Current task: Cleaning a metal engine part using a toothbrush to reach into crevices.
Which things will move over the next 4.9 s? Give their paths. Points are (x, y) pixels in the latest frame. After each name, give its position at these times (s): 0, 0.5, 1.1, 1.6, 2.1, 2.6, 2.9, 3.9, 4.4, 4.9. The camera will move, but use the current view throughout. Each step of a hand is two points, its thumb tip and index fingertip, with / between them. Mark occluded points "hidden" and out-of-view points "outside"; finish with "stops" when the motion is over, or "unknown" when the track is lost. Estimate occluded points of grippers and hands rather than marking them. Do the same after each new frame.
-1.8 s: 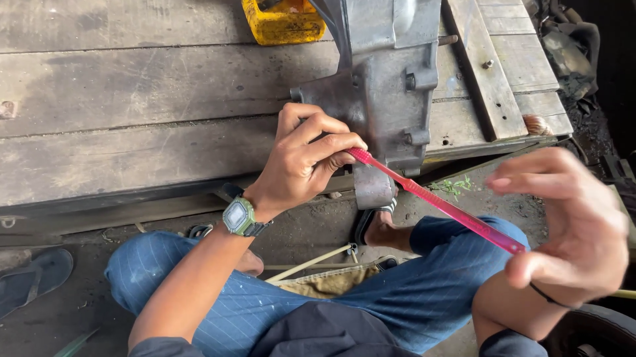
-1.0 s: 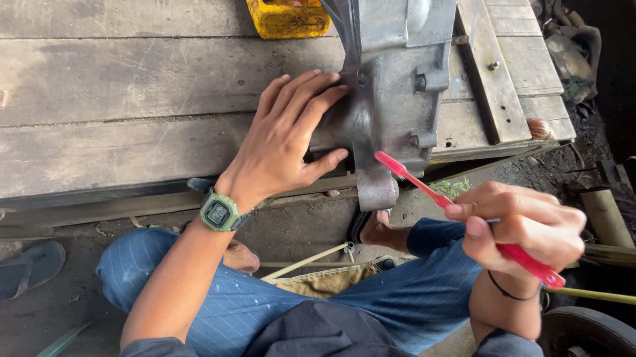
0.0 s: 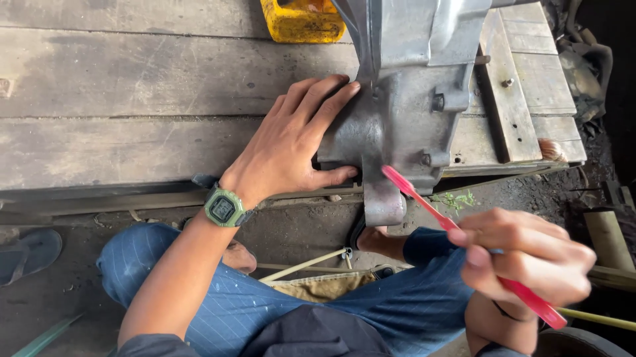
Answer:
pink toothbrush: (467, 243) (436, 228) (424, 216) (483, 237) (446, 217) (456, 231) (489, 242) (487, 204) (437, 223) (457, 241)
right hand: (465, 244)/(492, 268) (433, 235)/(456, 252) (431, 216)/(453, 241) (487, 236)/(515, 265) (447, 213)/(473, 241) (454, 227)/(476, 256) (482, 234)/(513, 270) (476, 200)/(507, 210) (435, 211)/(464, 230) (456, 228)/(496, 262)

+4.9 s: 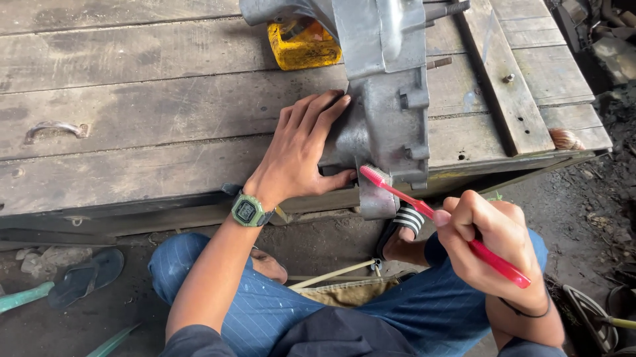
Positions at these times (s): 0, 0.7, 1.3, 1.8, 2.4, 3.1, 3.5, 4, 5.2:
pink toothbrush: (440, 222) (420, 203) (410, 210) (433, 228) (432, 225) (431, 207) (421, 205) (430, 217) (424, 241)
right hand: (439, 210)/(477, 238) (421, 195)/(453, 220) (413, 205)/(433, 239) (427, 223)/(458, 248) (430, 215)/(463, 244) (432, 197)/(463, 227) (420, 194)/(458, 220) (426, 205)/(468, 233) (414, 246)/(430, 258)

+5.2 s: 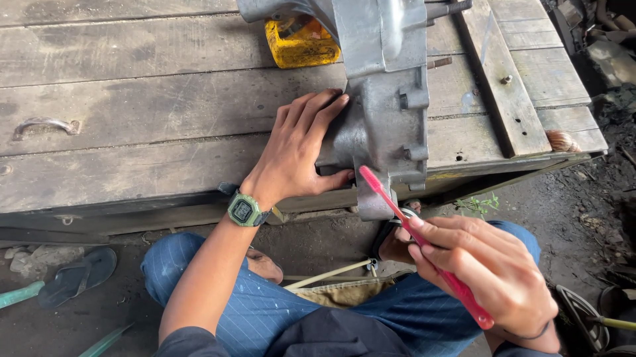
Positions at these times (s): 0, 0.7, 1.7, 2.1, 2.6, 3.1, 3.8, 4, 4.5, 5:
pink toothbrush: (421, 243) (422, 245) (382, 219) (381, 217) (373, 194) (378, 216) (347, 193) (348, 214) (339, 178) (335, 206)
left hand: (357, 175)/(344, 100) (356, 175)/(344, 101) (355, 179)/(344, 100) (356, 177)/(339, 96) (357, 176)/(340, 96) (355, 175)/(341, 95) (355, 173)/(332, 93) (345, 176)/(326, 95) (343, 176)/(322, 100) (343, 175)/(321, 101)
right hand: (411, 248)/(427, 260) (411, 252)/(426, 257) (376, 231)/(386, 237) (370, 220)/(394, 235) (362, 198)/(381, 214) (371, 215)/(385, 238) (337, 190)/(354, 207) (338, 205)/(355, 233) (334, 173)/(349, 197) (325, 203)/(339, 218)

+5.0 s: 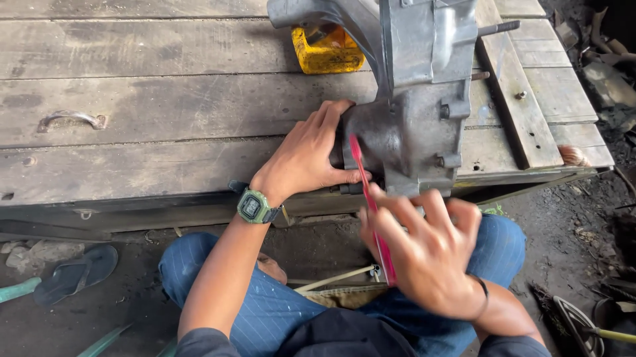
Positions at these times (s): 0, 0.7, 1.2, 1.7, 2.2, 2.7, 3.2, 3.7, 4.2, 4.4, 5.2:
pink toothbrush: (373, 208) (367, 182) (391, 206) (391, 198) (397, 187) (405, 215) (398, 196) (391, 191) (381, 214) (376, 177) (369, 205)
right hand: (363, 205)/(376, 220) (367, 178)/(375, 197) (383, 201)/(393, 211) (380, 195)/(397, 210) (391, 184)/(402, 198) (403, 213)/(414, 241) (391, 194)/(399, 207) (386, 187)/(392, 197) (375, 205)/(383, 231) (375, 183)/(382, 202) (362, 201)/(372, 217)

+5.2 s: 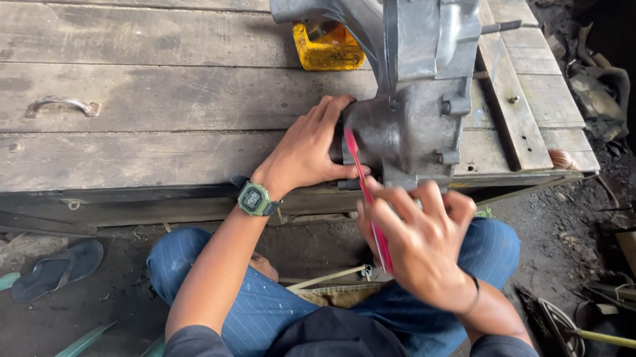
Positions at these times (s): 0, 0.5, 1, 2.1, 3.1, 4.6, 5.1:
pink toothbrush: (369, 198) (409, 205) (373, 205) (391, 170) (363, 198) (394, 213) (400, 229)
right hand: (361, 195)/(371, 211) (401, 209)/(420, 225) (374, 204)/(386, 228) (386, 168)/(399, 192) (358, 203)/(374, 220) (387, 212)/(405, 237) (394, 237)/(412, 253)

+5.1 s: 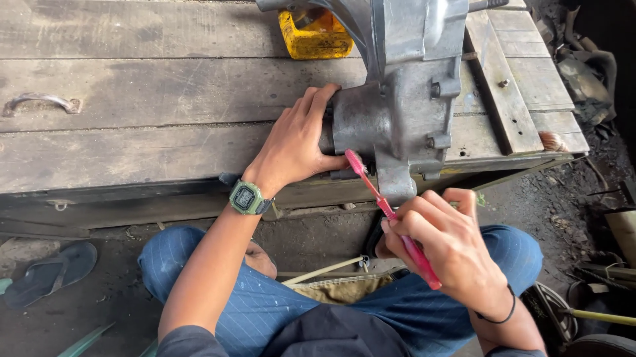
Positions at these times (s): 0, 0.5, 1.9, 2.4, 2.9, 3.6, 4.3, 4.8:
pink toothbrush: (392, 217) (426, 201) (446, 175) (447, 184) (443, 177) (444, 166) (431, 167) (438, 181)
left hand: (359, 161)/(336, 89) (362, 160)/(337, 88) (384, 157)/(379, 146) (372, 168)/(360, 95) stops
right hand: (386, 225)/(404, 240) (418, 201)/(444, 218) (459, 192)/(461, 174) (450, 194)/(440, 189) (446, 185)/(432, 182) (447, 171)/(432, 169) (438, 171)/(418, 170) (448, 187)/(432, 186)

